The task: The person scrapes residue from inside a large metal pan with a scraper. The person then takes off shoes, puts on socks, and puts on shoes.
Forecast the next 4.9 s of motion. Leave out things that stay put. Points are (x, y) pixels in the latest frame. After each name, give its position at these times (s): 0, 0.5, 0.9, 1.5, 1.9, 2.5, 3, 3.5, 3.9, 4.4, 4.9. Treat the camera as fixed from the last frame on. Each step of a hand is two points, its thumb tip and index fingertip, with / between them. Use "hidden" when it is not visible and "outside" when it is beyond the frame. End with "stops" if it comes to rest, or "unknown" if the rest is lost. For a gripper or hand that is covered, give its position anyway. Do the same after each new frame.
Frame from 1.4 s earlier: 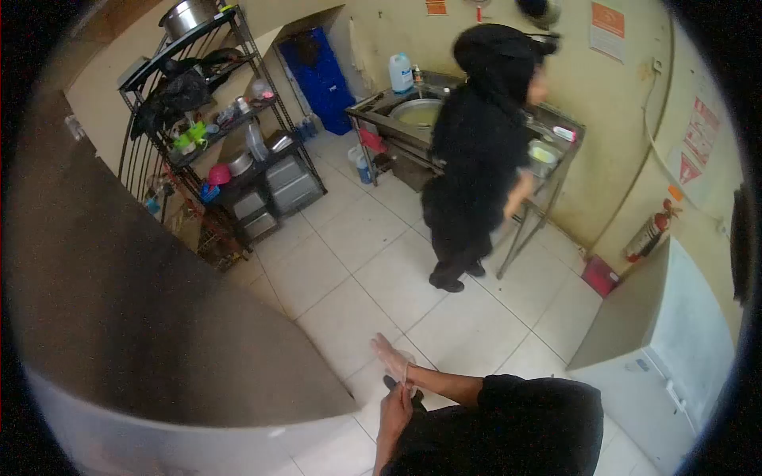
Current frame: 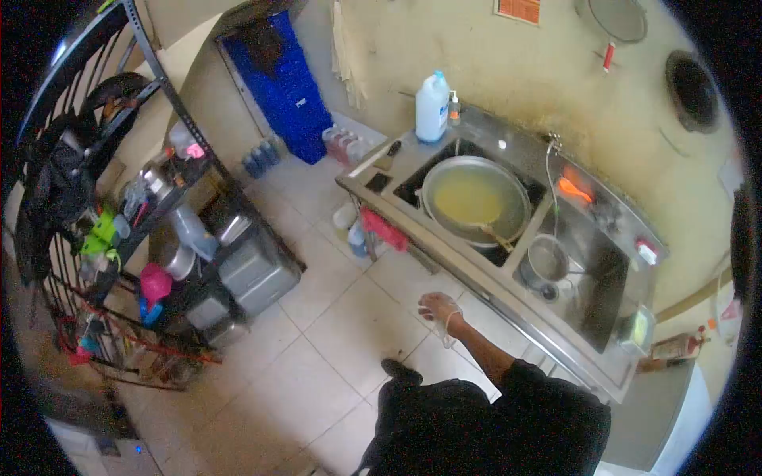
metal scraper with dark handle: (388, 155) (388, 155) (390, 164) hidden hidden outside outside hidden hidden hidden hidden
left hand: (384, 446)/(382, 442) (293, 364)/(294, 360) (388, 386)/(388, 389) (391, 403)/(389, 403) outside/(469, 474) outside outside unknown
right hand: (423, 298)/(423, 298) (394, 166)/(394, 163) (389, 157)/(387, 152) (311, 296)/(301, 291) (346, 448)/(340, 448) outside outside unknown

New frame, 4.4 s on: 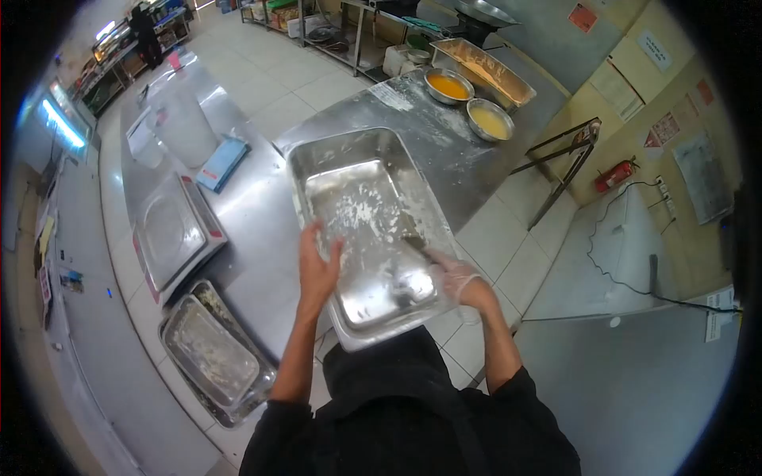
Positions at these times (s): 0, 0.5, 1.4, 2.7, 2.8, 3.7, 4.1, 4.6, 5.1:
large deep metal pan: (369, 232) (362, 227) (373, 220) (374, 221) (372, 221) (375, 221) (373, 221) (371, 221) (392, 232)
metal scraper with dark handle: (418, 246) (367, 215) (376, 258) (324, 207) (338, 215) (394, 264) (390, 213) (403, 224) (406, 208)
left hand: (338, 239)/(319, 222) (297, 208)/(281, 187) (305, 213)/(288, 190) (306, 218)/(287, 197) (306, 215)/(288, 195) (311, 216)/(292, 198) (316, 214)/(297, 196) (324, 228)/(298, 216) (346, 292)/(352, 287)
right hand: (435, 269)/(429, 250) (379, 231)/(376, 225) (392, 276)/(379, 265) (338, 219)/(335, 217) (348, 232)/(345, 230) (397, 284)/(390, 272) (394, 232)/(391, 228) (408, 241)/(407, 238) (414, 226)/(413, 224)

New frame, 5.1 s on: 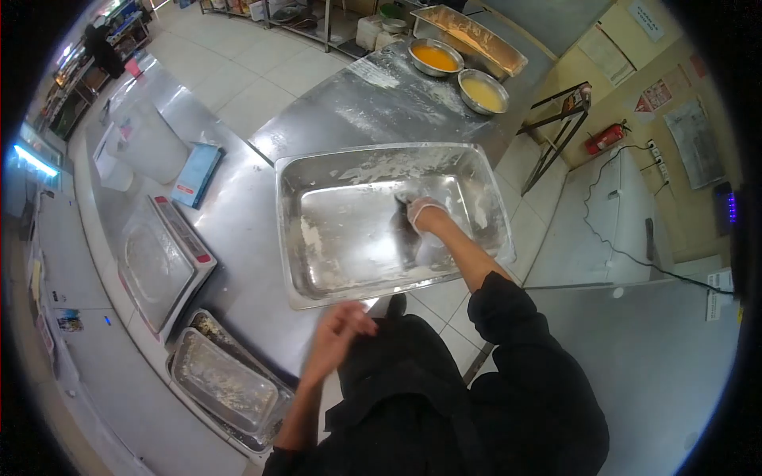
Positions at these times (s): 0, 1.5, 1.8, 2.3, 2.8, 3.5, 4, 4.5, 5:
large deep metal pan: (391, 223) (394, 223) (393, 223) (391, 222) (390, 221) (398, 222) (394, 220) (404, 214) (412, 209)
metal scraper with dark handle: (406, 200) (382, 252) (359, 239) (361, 274) (347, 254) (404, 247) (431, 230) (446, 220) (450, 203)
left hand: (360, 317)/(364, 309) (330, 275)/(307, 250) (330, 272)/(308, 247) (330, 274)/(309, 250) (333, 275)/(310, 251) (332, 269)/(314, 246) stops
right hand: (416, 219)/(413, 215) (392, 259)/(388, 258) (364, 245)/(357, 242) (366, 281)/(358, 276) (355, 268)/(351, 258) (411, 252)/(398, 247) (431, 232)/(425, 227) (451, 224)/(448, 217) (461, 205)/(454, 203)

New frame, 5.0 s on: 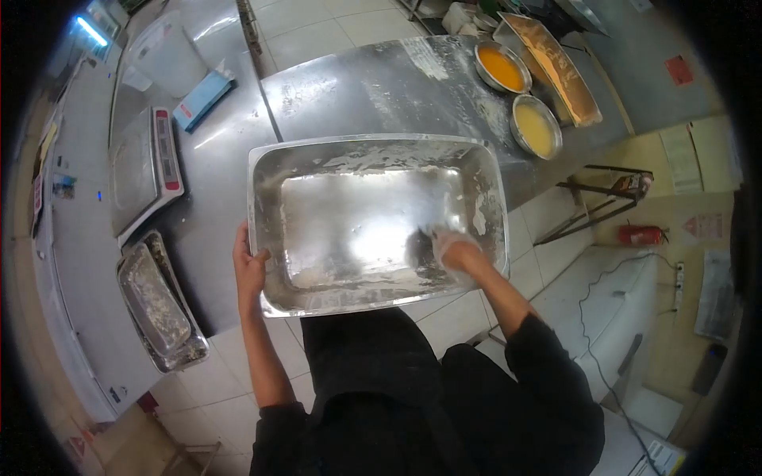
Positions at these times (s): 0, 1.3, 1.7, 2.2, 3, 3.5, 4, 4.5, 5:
large deep metal pan: (376, 224) (372, 227) (375, 223) (367, 219) (400, 162) (394, 164) (390, 164) (392, 158) (395, 157)
metal scraper with dark handle: (431, 232) (437, 186) (434, 197) (446, 202) (426, 217) (378, 232) (360, 195) (349, 237) (362, 234)
left hand: (265, 255)/(257, 219) (267, 255)/(257, 220) (270, 292)/(262, 281) (250, 260)/(237, 245) (295, 221)/(292, 225) (296, 223)/(293, 227) (298, 227)/(295, 231) (305, 234)/(302, 236) (302, 233)/(300, 234)
right hand: (440, 240)/(436, 233) (446, 203)/(444, 197) (439, 213)/(440, 210) (445, 209)/(441, 196) (423, 228)/(423, 210) (378, 246)/(376, 234) (357, 205)/(361, 201) (358, 251)/(357, 247) (361, 249)/(359, 238)

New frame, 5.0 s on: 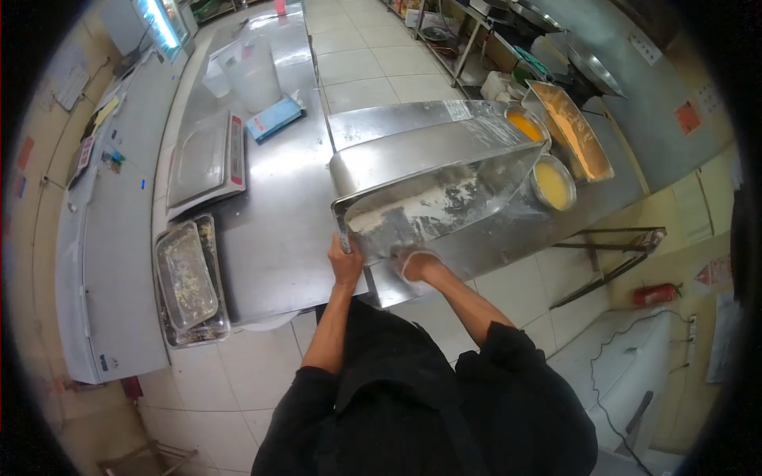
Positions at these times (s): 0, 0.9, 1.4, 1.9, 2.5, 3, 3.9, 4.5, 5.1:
large deep metal pan: (435, 186) (427, 184) (431, 180) (431, 188) (475, 182) (475, 180) (477, 203) (466, 200) (465, 201)
metal scraper with dark handle: (398, 252) (372, 231) (376, 233) hidden hidden (441, 228) (441, 267) (430, 260) (453, 268)
left hand: (351, 236)/(348, 237) (355, 240)/(351, 238) (357, 242)/(354, 239) (363, 280)/(367, 272) (464, 211)/(483, 172) (449, 210)/(484, 183) (442, 204)/(456, 191) (476, 198)/(454, 194) (474, 196)/(455, 195)
right hand: (395, 264)/(394, 257) (376, 243)/(371, 236) (377, 242)/(373, 234) (434, 266)/(432, 260) (450, 260)/(447, 254) (442, 241)/(442, 234) (443, 282)/(439, 272) (428, 273)/(428, 272) (451, 273)/(450, 271)

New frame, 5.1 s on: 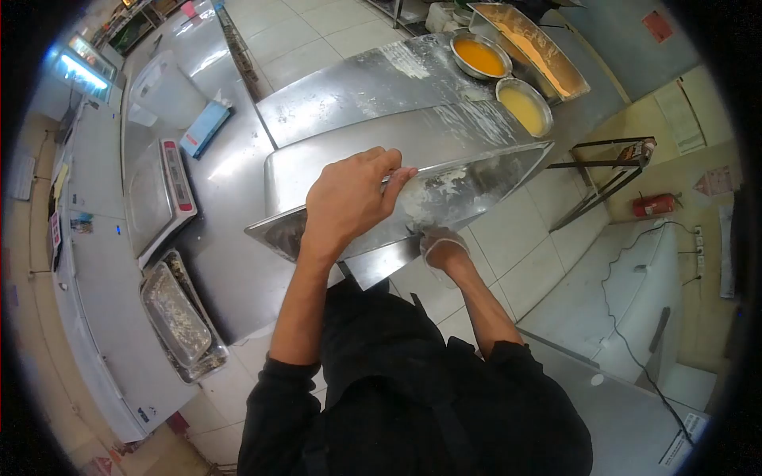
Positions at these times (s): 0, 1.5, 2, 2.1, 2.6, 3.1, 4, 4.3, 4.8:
large deep metal pan: (402, 176) (360, 203) (343, 203) stops
metal scraper with dark handle: (426, 232) (410, 227) (412, 224) (425, 229) (426, 225) (413, 232) hidden hidden hidden
left hand: (412, 168)/(390, 171) (379, 198)/(361, 199) (370, 198)/(355, 199) (372, 199)/(356, 202) (368, 199)/(352, 201) (363, 197)/(346, 200) (365, 198)/(349, 201) stops
right hand: (424, 239)/(425, 236) (406, 232)/(404, 227) (411, 232)/(409, 225) (425, 234)/(422, 227) (425, 230)/(422, 222) (400, 228)/(397, 217) (353, 253)/(346, 240) (344, 243)/(340, 229) (335, 269)/(326, 255)

